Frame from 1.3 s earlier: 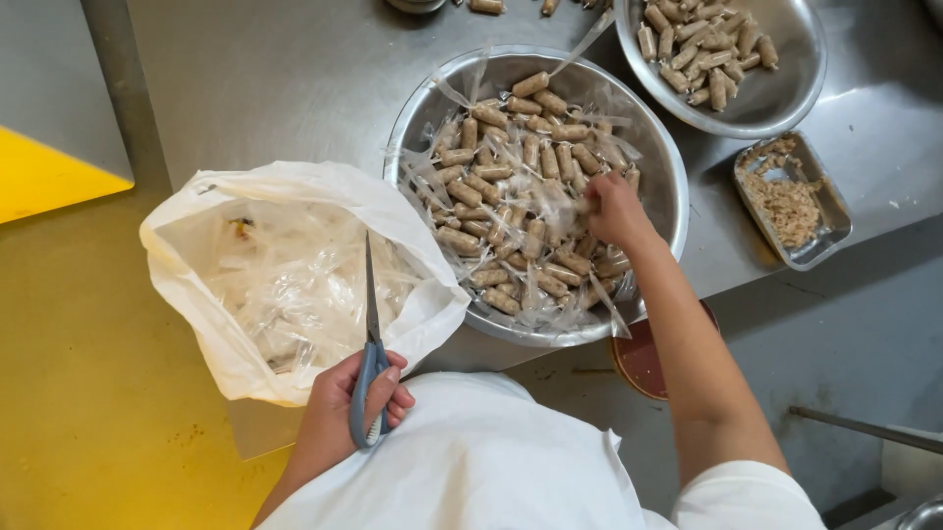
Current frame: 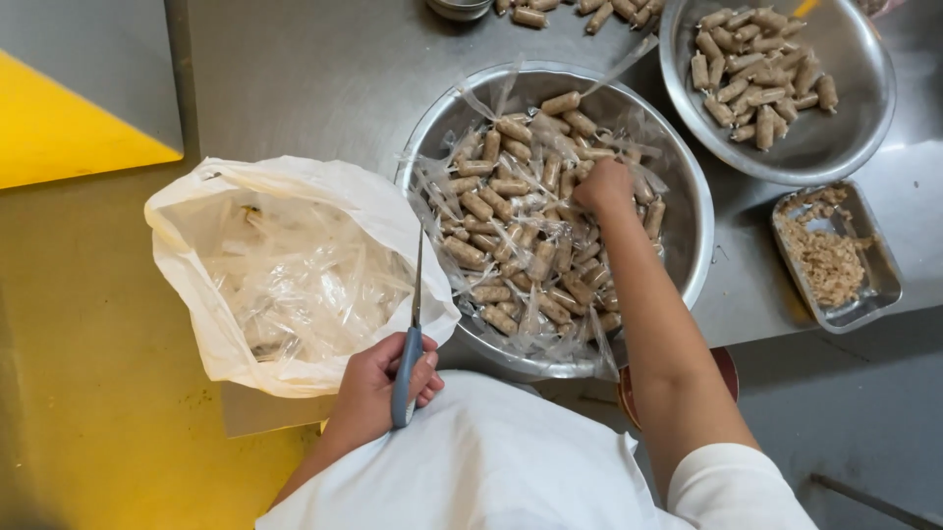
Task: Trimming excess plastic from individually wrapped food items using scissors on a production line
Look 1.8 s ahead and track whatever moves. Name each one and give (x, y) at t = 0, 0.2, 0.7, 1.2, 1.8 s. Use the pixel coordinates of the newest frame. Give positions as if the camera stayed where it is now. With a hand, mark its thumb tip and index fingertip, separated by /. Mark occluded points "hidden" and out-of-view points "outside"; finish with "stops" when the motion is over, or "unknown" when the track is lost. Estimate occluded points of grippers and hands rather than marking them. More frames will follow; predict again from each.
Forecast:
blue-grey handled scissors: (411, 342) (406, 338) (403, 336) (409, 317) (394, 321)
bunch of plastic-wrapped sausages: hidden (598, 162) (590, 159) (673, 115) (612, 134)
left hand: (433, 355)/(434, 354) (430, 354)/(433, 354) (426, 354)/(430, 354) (429, 335)/(430, 335) (408, 345)/(413, 337)
right hand: (586, 190)/(593, 188) (582, 183)/(611, 162) (575, 185)/(584, 162) (654, 128)/(647, 90) (587, 150)/(609, 134)

